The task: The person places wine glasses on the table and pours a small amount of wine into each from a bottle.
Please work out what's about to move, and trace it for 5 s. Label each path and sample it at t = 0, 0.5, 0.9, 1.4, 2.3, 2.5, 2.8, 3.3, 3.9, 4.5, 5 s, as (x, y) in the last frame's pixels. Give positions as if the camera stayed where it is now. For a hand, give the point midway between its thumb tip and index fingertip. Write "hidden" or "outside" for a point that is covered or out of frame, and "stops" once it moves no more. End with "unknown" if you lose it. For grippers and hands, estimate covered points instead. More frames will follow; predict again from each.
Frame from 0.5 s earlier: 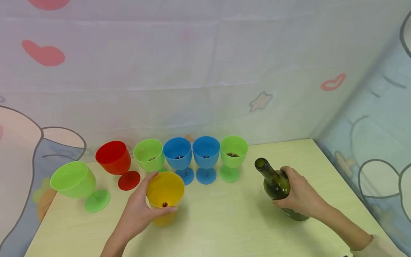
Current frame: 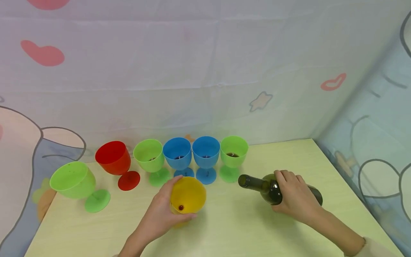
yellow plastic goblet: (187, 200) (205, 205) (211, 209) (212, 211) (211, 210) (211, 210) (210, 211) (210, 211) (210, 210) (209, 210) (207, 210)
dark green wine bottle: (281, 191) (281, 189) (282, 185) (284, 180) (287, 175) (287, 175) (287, 175) (287, 175) (283, 181) (281, 188) (280, 193)
left hand: (189, 189) (208, 199) (214, 202) (215, 203) (215, 204) (215, 204) (215, 203) (214, 203) (214, 203) (213, 202) (210, 201)
right hand: (269, 186) (263, 189) (261, 186) (262, 176) (262, 176) (262, 176) (262, 175) (261, 176) (262, 179) (261, 187) (261, 192)

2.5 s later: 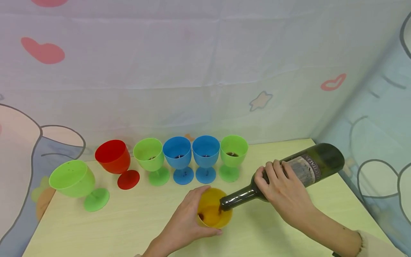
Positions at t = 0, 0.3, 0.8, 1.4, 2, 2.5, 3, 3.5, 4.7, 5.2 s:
yellow plastic goblet: (211, 209) (211, 209) (211, 209) (210, 209) (210, 209) (207, 208) (205, 205) (198, 200) (229, 183) (240, 181)
dark green wine bottle: (287, 174) (287, 174) (287, 174) (283, 181) (281, 188) (280, 192) (281, 194) (283, 187) (293, 188) (292, 188)
left hand: (215, 203) (215, 202) (214, 202) (214, 202) (213, 201) (210, 200) (207, 197) (200, 191) (228, 173) (238, 170)
right hand: (262, 175) (262, 175) (261, 175) (262, 178) (261, 187) (261, 191) (262, 193) (274, 184) (281, 178) (280, 179)

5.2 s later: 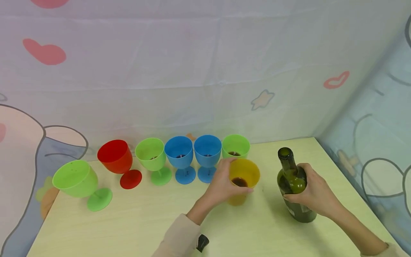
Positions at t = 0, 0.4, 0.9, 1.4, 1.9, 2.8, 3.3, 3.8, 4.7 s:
red plastic goblet: (119, 162) (119, 162) (119, 162) (119, 162) (119, 162) (119, 162) (119, 162) (118, 162) (122, 171)
left hand: (241, 170) (239, 167) (238, 168) (211, 175) (167, 174) (116, 149) (117, 147) (116, 149) (119, 158)

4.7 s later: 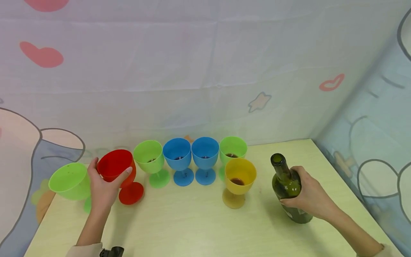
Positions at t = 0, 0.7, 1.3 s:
red plastic goblet: (119, 173) (139, 188) hidden
left hand: (116, 160) (140, 175) unknown

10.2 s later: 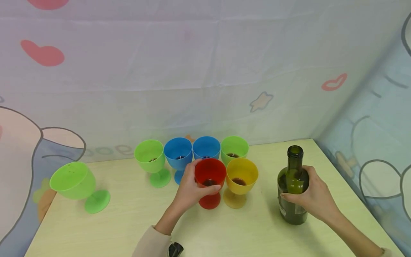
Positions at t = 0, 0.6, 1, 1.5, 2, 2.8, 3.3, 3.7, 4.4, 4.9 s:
green plastic goblet: (79, 186) (79, 186) (79, 186) (79, 186) (79, 186) (76, 187) (76, 186) (78, 188) (104, 189) (141, 193)
left hand: (208, 170) (203, 171) (184, 176) (146, 177) (97, 171) (71, 174) (70, 175) (72, 176) (100, 173) (142, 179)

